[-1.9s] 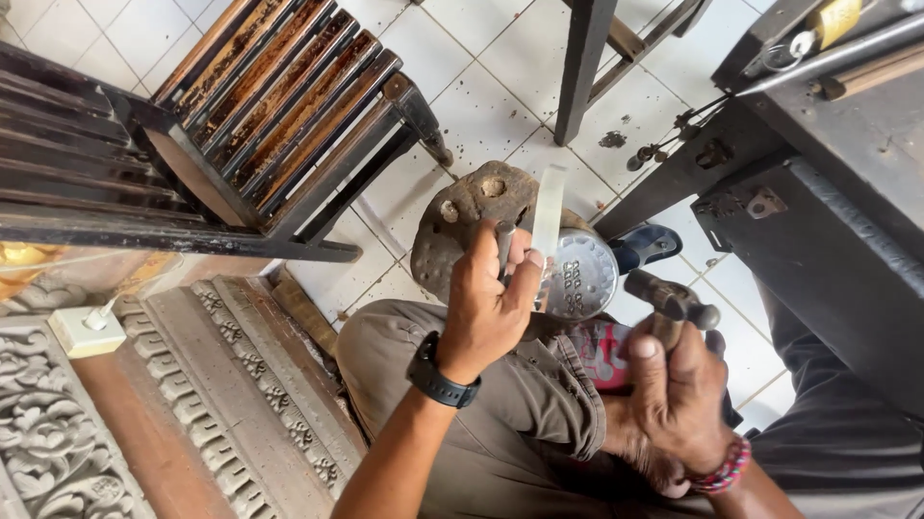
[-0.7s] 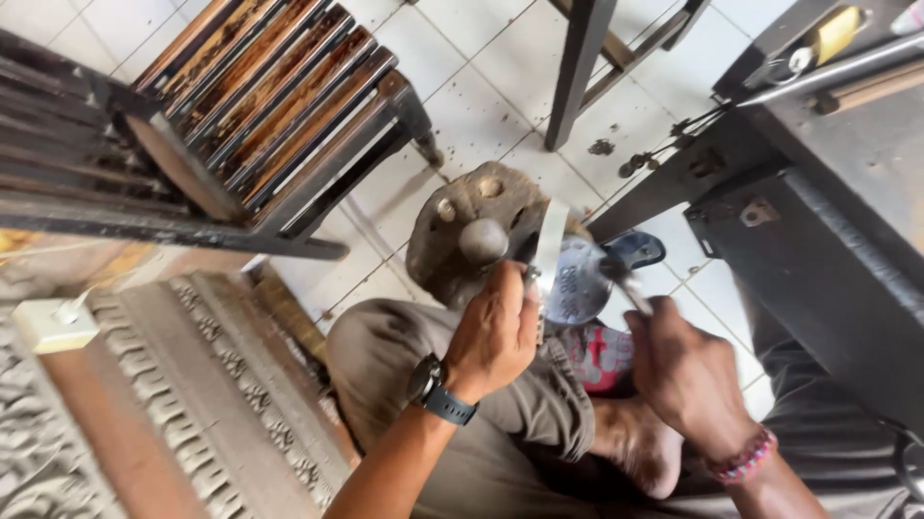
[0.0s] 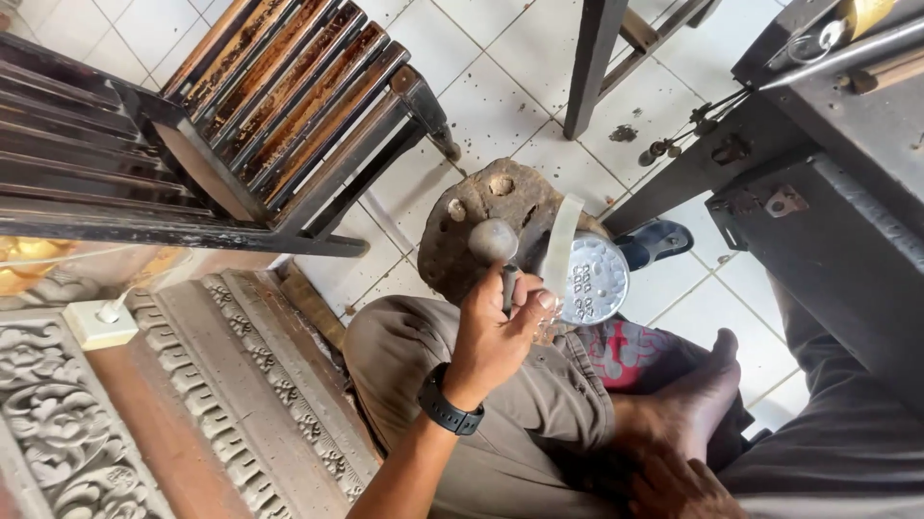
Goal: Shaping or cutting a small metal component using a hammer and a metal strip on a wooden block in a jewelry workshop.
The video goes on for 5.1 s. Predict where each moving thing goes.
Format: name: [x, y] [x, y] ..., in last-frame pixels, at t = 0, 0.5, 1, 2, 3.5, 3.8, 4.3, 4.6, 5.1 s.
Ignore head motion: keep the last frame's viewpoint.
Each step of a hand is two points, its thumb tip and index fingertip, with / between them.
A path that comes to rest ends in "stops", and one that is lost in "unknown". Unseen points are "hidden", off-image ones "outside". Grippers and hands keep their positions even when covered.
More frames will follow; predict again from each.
perforated silver strip: [560, 245] [612, 281] [647, 335] [643, 325] stops
steel punch: [510, 285] [557, 317] [565, 247] [574, 261] [586, 240] [576, 261] [577, 276] [591, 280] [606, 272]
left hand: [546, 293]/[515, 310] [593, 318]/[582, 323] [569, 250]/[573, 244] [579, 267]/[587, 252] [591, 257]/[597, 244] [579, 270]/[586, 259] [565, 279]/[592, 261] [575, 278]/[599, 262] [586, 277]/[610, 256]
right hand: [635, 493]/[637, 475] [603, 355]/[605, 343] [647, 384]/[650, 380] stops

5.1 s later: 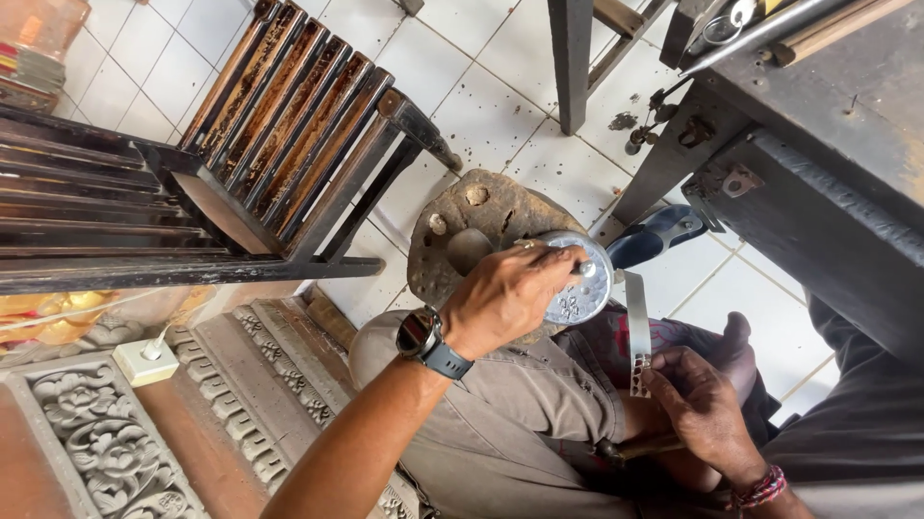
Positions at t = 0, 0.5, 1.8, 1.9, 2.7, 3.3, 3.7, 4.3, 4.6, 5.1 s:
perforated silver strip: [638, 317] [638, 318] [635, 320] [636, 322] [639, 302] [647, 325] [650, 330] [695, 325] [673, 322] [686, 306]
steel punch: [583, 268] [579, 251] [515, 284] [519, 307] [597, 384] outside outside [627, 367] [618, 381] [606, 278]
round metal punching block: [572, 281] [572, 281] [572, 281] [572, 281] [572, 281] [572, 281] [572, 281] [572, 281] [572, 281] [583, 267]
tiny silver cut-out: hidden hidden [569, 287] [586, 307] [703, 396] hidden hidden hidden hidden hidden
left hand: [565, 275]/[584, 252] [571, 274]/[562, 268] [563, 286]/[537, 298] [586, 311]/[557, 327] [692, 403]/[631, 421] outside outside [696, 390]/[679, 367] [657, 367]/[633, 362] [613, 307]/[586, 266]
right hand: [648, 375]/[650, 371] [649, 373]/[650, 371] [646, 373]/[650, 377] [649, 371]/[651, 374] [656, 378]/[648, 347] [660, 381]/[662, 380] [662, 382]/[664, 382] [703, 399]/[705, 393] [685, 410]/[689, 407] [695, 390]/[697, 382]

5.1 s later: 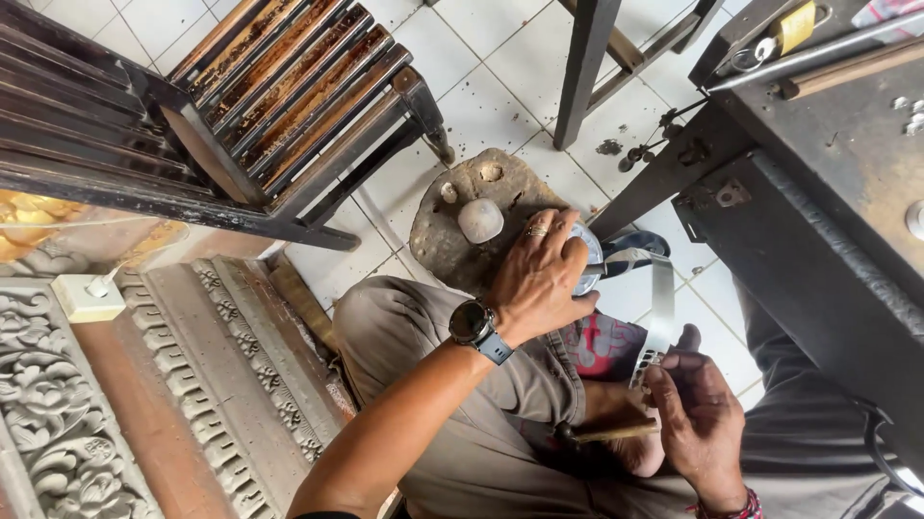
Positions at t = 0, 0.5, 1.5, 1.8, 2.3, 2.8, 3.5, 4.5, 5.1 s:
perforated silver strip: [661, 300] [688, 317] [556, 199] [551, 211] [504, 204] [521, 194] [483, 212] [512, 201] [541, 196]
steel punch: [592, 270] [563, 265] [508, 209] [502, 252] [495, 299] [495, 303] [507, 319] [512, 327] [516, 326]
round metal punching block: [570, 259] [550, 248] stops
left hand: [594, 297]/[576, 256] [573, 284]/[543, 259] [561, 220]/[510, 235] [558, 257]/[532, 265] [565, 291]/[521, 316] [562, 292]/[522, 316] [567, 294]/[533, 330] [575, 294]/[537, 332] [577, 296]/[541, 334]
right hand: [659, 372]/[661, 367] [676, 378]/[683, 375] [587, 286]/[584, 277] [578, 293]/[577, 287] [578, 298]/[582, 283] [579, 312]/[595, 296] [593, 301]/[628, 272] [605, 299]/[624, 263] [597, 298]/[619, 265]

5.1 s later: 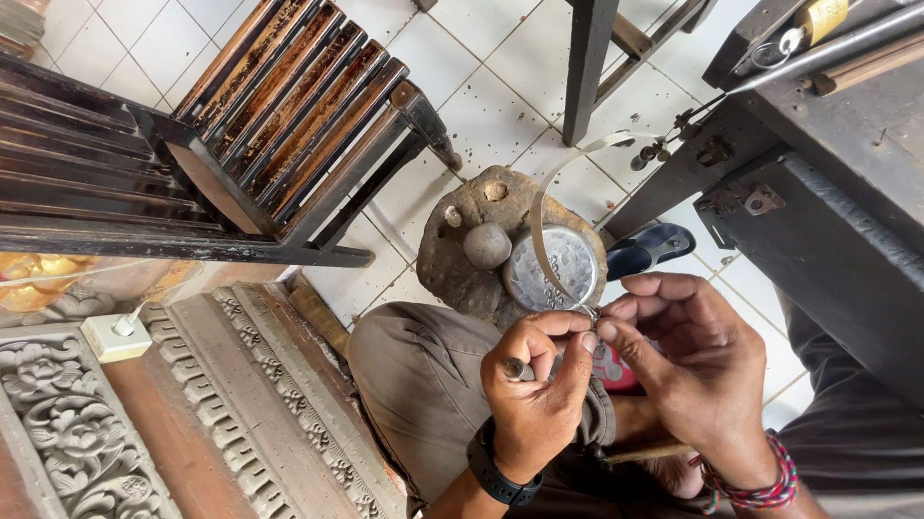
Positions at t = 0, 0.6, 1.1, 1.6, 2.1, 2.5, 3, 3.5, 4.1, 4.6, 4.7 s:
perforated silver strip: [537, 223] [532, 223] [532, 219] [540, 225] [547, 221] [551, 227] [544, 243] [553, 210] stops
steel punch: [518, 371] [515, 370] [534, 378] [531, 382] [540, 386] [533, 361] [529, 356] [520, 357] stops
tiny silver cut-out: hidden hidden hidden hidden hidden hidden hidden [717, 285] outside stops
left hand: [583, 333]/[547, 377] [579, 331]/[541, 376] [587, 329]/[558, 376] [592, 336]/[558, 386] [600, 337]/[565, 390] [592, 334]/[560, 377] [604, 336]/[566, 376] [590, 334]/[551, 369] stops
right hand: [608, 328]/[629, 291] [615, 325]/[630, 291] [607, 326]/[612, 315] [618, 331]/[644, 305] [624, 328]/[649, 316] [627, 331]/[632, 328] [628, 342]/[652, 352] [738, 293]/[782, 310] outside outside outside

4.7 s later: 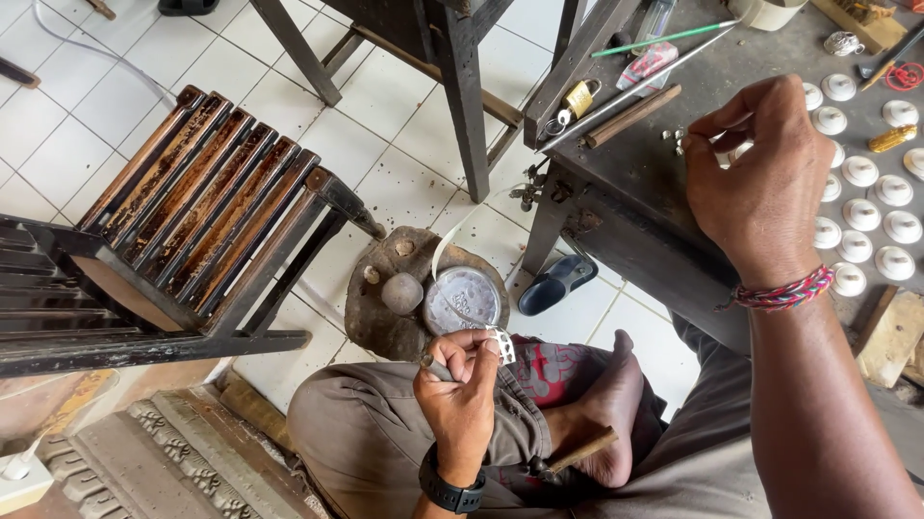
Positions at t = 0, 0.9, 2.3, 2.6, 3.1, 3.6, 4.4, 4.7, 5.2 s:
small ball-peen hammer: [577, 453] [577, 453] [533, 451] [567, 464] [584, 387] [529, 316] [507, 299] [476, 298] [498, 305]
perforated silver strip: [437, 252] [430, 258] [415, 229] [420, 226] [421, 215] [422, 210] stops
steel punch: [436, 369] [436, 361] [398, 235] [410, 226] [415, 231] stops
left hand: [487, 347]/[465, 377] [489, 337]/[469, 368] [430, 260]/[397, 258] [425, 249]/[403, 249] [426, 250]/[410, 254] [429, 246]/[410, 253] [425, 247]/[408, 254] [429, 245]/[413, 251] [430, 244]/[422, 248]
right hand: [706, 139]/[726, 123] [632, 226]/[639, 231] [543, 451]/[540, 447] [601, 461]/[577, 448] [584, 406]/[583, 377] [534, 331]/[534, 308] [521, 323]/[522, 289] [518, 329]/[488, 298] [517, 333]/[507, 307]

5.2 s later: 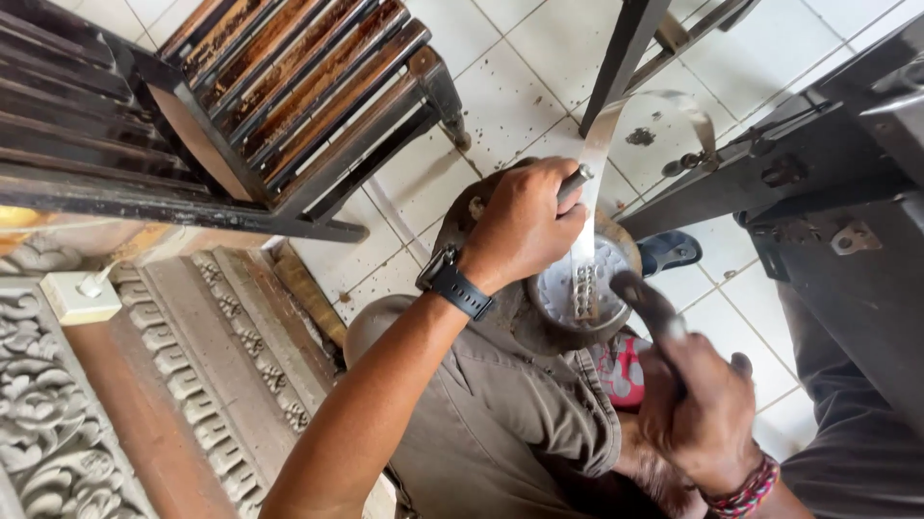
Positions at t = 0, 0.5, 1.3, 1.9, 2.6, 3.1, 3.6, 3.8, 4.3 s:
small ball-peen hammer: [661, 320] [603, 308] [684, 349] [736, 395] stops
perforated silver strip: [595, 148] [586, 177] [591, 191] [588, 190] [588, 175] stops
steel punch: [573, 182] [562, 185] [540, 298] [586, 280] [581, 265] [584, 254] [585, 251] [585, 252] [587, 261]
left hand: [578, 201]/[565, 204] [585, 202]/[563, 196] [528, 289]/[547, 287] [593, 289]/[599, 270] [582, 273]/[590, 255] [589, 270]/[593, 242] [582, 269]/[591, 239] [581, 269]/[591, 240] [590, 273]/[598, 247]
right hand: [660, 355]/[672, 326] [630, 363]/[613, 308] [670, 380]/[697, 327] [723, 429]/[761, 379] [720, 420]/[754, 371] stops

